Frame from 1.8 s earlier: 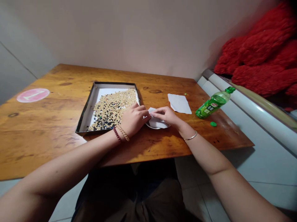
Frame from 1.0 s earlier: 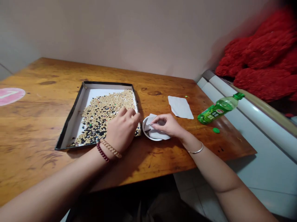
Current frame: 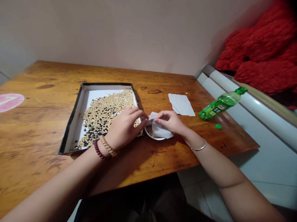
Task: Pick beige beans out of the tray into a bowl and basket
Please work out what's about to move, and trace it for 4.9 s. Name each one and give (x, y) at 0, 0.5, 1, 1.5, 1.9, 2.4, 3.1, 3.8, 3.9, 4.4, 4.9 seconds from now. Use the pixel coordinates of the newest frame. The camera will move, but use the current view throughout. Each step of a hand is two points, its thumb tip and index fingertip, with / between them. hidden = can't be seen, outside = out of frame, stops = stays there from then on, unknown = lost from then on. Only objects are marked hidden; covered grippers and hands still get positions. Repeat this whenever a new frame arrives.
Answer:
left hand: (147, 121)/(145, 120) (149, 126)/(149, 124) (152, 128)/(148, 127) (134, 122)/(130, 122) (133, 120)/(128, 122) (133, 120)/(128, 123) (149, 126)/(146, 125) (152, 128)/(153, 126) stops
right hand: (154, 121)/(155, 121) (153, 124)/(150, 124) (152, 130)/(151, 130) (154, 124)/(158, 125) (154, 124)/(154, 123) (155, 121)/(154, 121) (156, 118)/(155, 119) (156, 125)/(153, 125) (157, 125)/(153, 125) (156, 126)/(154, 126) (159, 118)/(157, 118)

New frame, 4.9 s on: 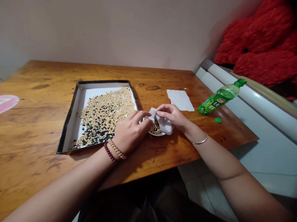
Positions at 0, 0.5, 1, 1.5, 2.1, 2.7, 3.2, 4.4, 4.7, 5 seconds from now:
left hand: (150, 124)/(149, 123) (151, 125)/(153, 121) (152, 126)/(151, 122) (151, 124)/(148, 123) (149, 123)/(149, 123) (149, 125)/(149, 124) (141, 119)/(142, 119) (133, 120)/(128, 123) stops
right hand: (156, 114)/(156, 114) (154, 122)/(151, 119) (153, 126)/(151, 125) (154, 123)/(153, 124) (151, 126)/(150, 124) (151, 127)/(151, 126) (152, 123)/(152, 123) (151, 120)/(153, 122) (153, 118)/(154, 121) (153, 118)/(154, 121)

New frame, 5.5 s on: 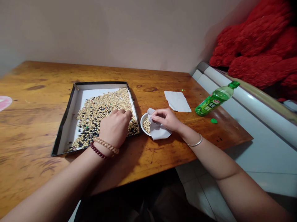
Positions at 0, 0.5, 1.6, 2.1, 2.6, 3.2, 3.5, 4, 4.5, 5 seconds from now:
left hand: (131, 118)/(129, 120) (148, 126)/(144, 125) (149, 126)/(144, 125) (130, 122)/(126, 124) (131, 121)/(126, 125) (148, 124)/(145, 124) (148, 124)/(145, 124) (132, 122)/(127, 123) (131, 120)/(127, 124) (138, 120)/(135, 120)
right hand: (151, 117)/(152, 122) (153, 117)/(150, 121) (151, 126)/(151, 128) (150, 120)/(150, 122) (149, 119)/(150, 122) (150, 120)/(147, 123) (150, 124)/(149, 126) (149, 123)/(151, 125) (150, 120)/(151, 122) (150, 118)/(150, 119)

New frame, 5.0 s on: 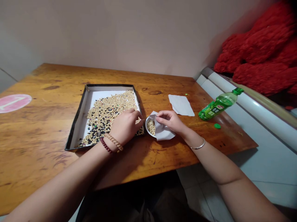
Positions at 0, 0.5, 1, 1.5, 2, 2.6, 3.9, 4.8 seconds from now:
left hand: (144, 121)/(140, 121) (153, 124)/(149, 126) (138, 124)/(134, 124) (139, 121)/(135, 123) (153, 126)/(150, 127) (136, 121)/(131, 121) (139, 121)/(135, 123) (150, 124)/(147, 125)
right hand: (155, 119)/(155, 121) (154, 124)/(151, 126) (153, 125)/(156, 125) (154, 121)/(154, 122) (153, 124)/(151, 126) (154, 126)/(155, 126) (155, 122)/(154, 122) (154, 127)/(151, 124)

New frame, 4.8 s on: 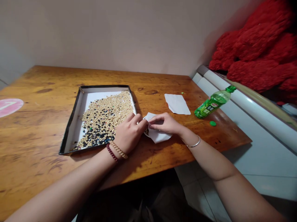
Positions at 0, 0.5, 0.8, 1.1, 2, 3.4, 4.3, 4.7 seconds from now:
left hand: (146, 125)/(143, 126) (132, 122)/(129, 121) (133, 121)/(129, 123) (133, 121)/(129, 124) (144, 123)/(140, 123) (133, 123)/(129, 125) (136, 120)/(134, 121) (146, 128)/(144, 127)
right hand: (150, 128)/(146, 125) (149, 123)/(148, 123) (149, 124)/(149, 124) (149, 123)/(149, 123) (151, 119)/(150, 118) (150, 129)/(154, 127) (150, 123)/(147, 120) (149, 124)/(150, 123)

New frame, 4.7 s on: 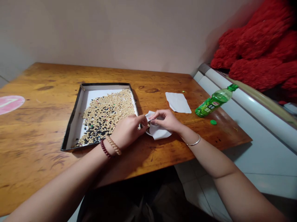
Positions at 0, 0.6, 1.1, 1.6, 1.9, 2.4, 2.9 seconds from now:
left hand: (147, 126)/(145, 125) (148, 124)/(145, 125) (149, 124)/(145, 125) (133, 120)/(130, 120) (132, 123)/(128, 122) (131, 118)/(126, 120) (132, 119)/(127, 122)
right hand: (150, 122)/(151, 121) (150, 122)/(146, 119) (150, 125)/(149, 126) (152, 120)/(152, 121) (152, 118)/(152, 122) (150, 123)/(150, 123) (149, 125)/(153, 125)

